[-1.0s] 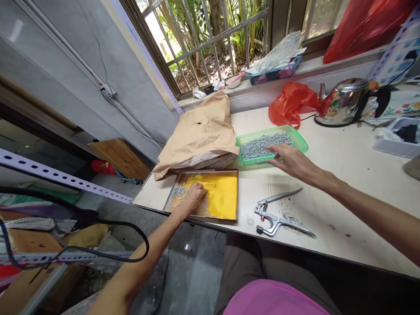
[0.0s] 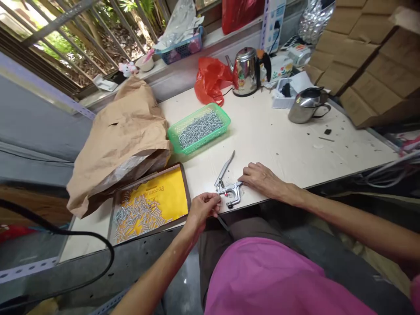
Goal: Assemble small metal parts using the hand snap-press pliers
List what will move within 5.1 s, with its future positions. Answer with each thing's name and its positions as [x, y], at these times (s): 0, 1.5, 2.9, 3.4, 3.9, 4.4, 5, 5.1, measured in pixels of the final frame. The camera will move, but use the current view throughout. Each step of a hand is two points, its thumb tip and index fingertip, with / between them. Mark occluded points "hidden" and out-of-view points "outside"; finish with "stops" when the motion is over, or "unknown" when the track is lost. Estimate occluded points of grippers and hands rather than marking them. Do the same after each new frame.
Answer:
silver snap-press pliers: [231, 186] [235, 185] [238, 177] [227, 185] [227, 193] stops
small metal pin: [219, 196] [229, 198] hidden [222, 198] hidden hidden hidden hidden
left hand: [223, 197]/[220, 199] [235, 196]/[229, 202] [243, 176]/[241, 174] [260, 196]/[255, 181] [265, 202]/[259, 187] [248, 207]/[249, 198] [158, 209]/[162, 210] [157, 208]/[161, 211]
right hand: [243, 181]/[242, 183] [248, 183]/[234, 164] [245, 173]/[247, 173] [241, 166]/[239, 164] [224, 192]/[227, 192] [199, 180]/[200, 182] [212, 160]/[207, 156] [223, 170]/[219, 168]

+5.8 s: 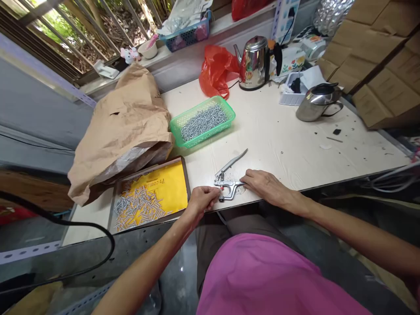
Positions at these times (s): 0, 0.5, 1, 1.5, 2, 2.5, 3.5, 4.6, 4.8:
silver snap-press pliers: [231, 182] [232, 181] [232, 182] [232, 181] [233, 181] [242, 174] [227, 183] [224, 189] [224, 189]
left hand: [224, 188]/[218, 197] [226, 192]/[221, 197] [229, 194]/[219, 200] [230, 194]/[219, 202] [224, 191]/[220, 201] [243, 185]/[242, 166] [265, 203]/[260, 186] [146, 201]/[154, 199] [145, 199]/[152, 199]
right hand: [246, 184]/[245, 185] [248, 182]/[246, 186] [247, 190]/[236, 162] [244, 186]/[240, 164] [245, 184]/[246, 170] [252, 185]/[244, 168] [243, 157]/[245, 157] [191, 120]/[188, 117] [199, 131]/[196, 128]

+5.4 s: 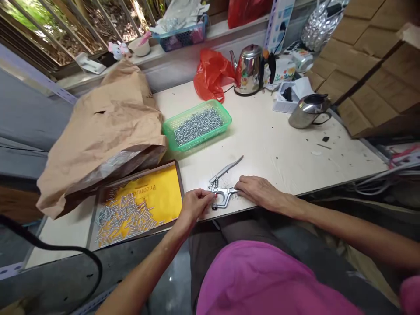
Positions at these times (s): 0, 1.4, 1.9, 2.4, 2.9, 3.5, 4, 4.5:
silver snap-press pliers: [226, 189] [226, 189] [227, 189] [238, 183] [236, 181] [224, 187] [223, 200] [221, 198]
left hand: [218, 193]/[213, 198] [222, 200]/[214, 208] [218, 200]/[214, 207] [239, 194]/[239, 178] [237, 183]/[233, 184] [257, 202]/[252, 187] [238, 232]/[241, 224] [146, 212]/[143, 216]
right hand: [239, 191]/[239, 192] [244, 197]/[231, 166] [243, 192]/[241, 179] [246, 195]/[240, 178] [240, 180]/[243, 181] [236, 162]/[237, 162] [215, 203]/[219, 202] [215, 203]/[217, 205]

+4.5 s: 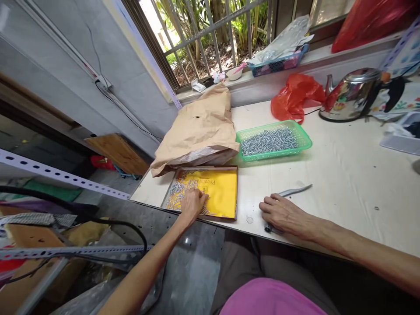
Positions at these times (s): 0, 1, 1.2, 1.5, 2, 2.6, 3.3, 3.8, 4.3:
silver snap-press pliers: [281, 214] [289, 211] [294, 212] [301, 210] [301, 210] [300, 211] [295, 207] stops
small metal pin: hidden [252, 209] [263, 207] [257, 204] [255, 212] [280, 211] [278, 215] stops
left hand: [205, 194]/[202, 197] [252, 208]/[251, 209] [264, 209]/[263, 209] [260, 206]/[258, 205] [260, 211]/[254, 212] [286, 211]/[277, 214] [282, 216]/[274, 218] [282, 216]/[276, 220] [280, 213]/[274, 215]
right hand: [268, 217]/[270, 221] [290, 200]/[281, 194] [303, 196]/[292, 195] [276, 209]/[276, 211] [262, 151]/[259, 153] [319, 225]/[316, 221] [310, 218]/[308, 215] [307, 223]/[300, 187] [305, 217]/[304, 197]

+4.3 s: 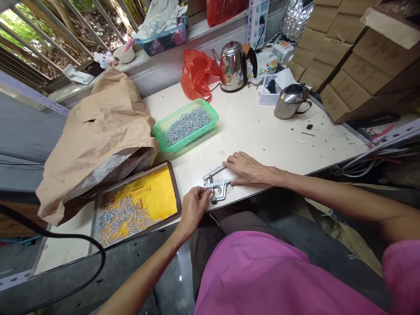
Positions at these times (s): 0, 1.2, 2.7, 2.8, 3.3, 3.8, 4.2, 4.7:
silver snap-press pliers: [220, 181] [221, 176] [210, 194] [210, 194] [214, 189] stops
small metal pin: hidden hidden hidden hidden [202, 195] [207, 200] [207, 202] [207, 204]
left hand: [212, 191]/[210, 194] [226, 184]/[223, 174] [135, 207]/[139, 211] [134, 206]/[139, 209] [203, 194]/[200, 201] [210, 197]/[204, 207] [212, 201]/[205, 209] [211, 201]/[204, 211]
right hand: [230, 184]/[226, 168] [230, 181]/[227, 171] [178, 132]/[173, 126] [188, 147]/[183, 144] [227, 192]/[225, 190] [228, 189]/[228, 190] [229, 195]/[222, 180] [229, 192]/[219, 172]

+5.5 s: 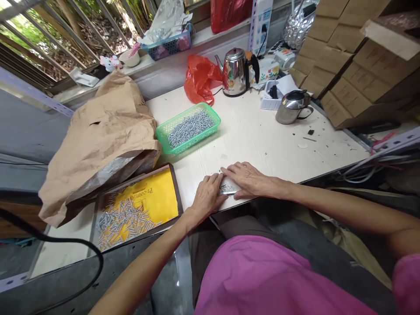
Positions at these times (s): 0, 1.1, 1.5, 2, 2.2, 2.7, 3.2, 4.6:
silver snap-press pliers: [224, 184] [213, 192] [214, 194] [216, 199] [212, 207] [213, 207] [213, 207] [219, 189]
left hand: [226, 194]/[226, 176] [244, 208]/[241, 193] [247, 212]/[244, 196] [252, 227]/[245, 209] [216, 226]/[217, 219] [121, 214]/[126, 212] [127, 211]/[133, 214] [216, 200]/[212, 205]
right hand: [235, 195]/[223, 173] [233, 174]/[232, 173] [224, 170]/[223, 168] [198, 209]/[201, 211] [185, 190]/[186, 193] [183, 153]/[181, 149] [210, 182]/[208, 182] [229, 188]/[231, 190]

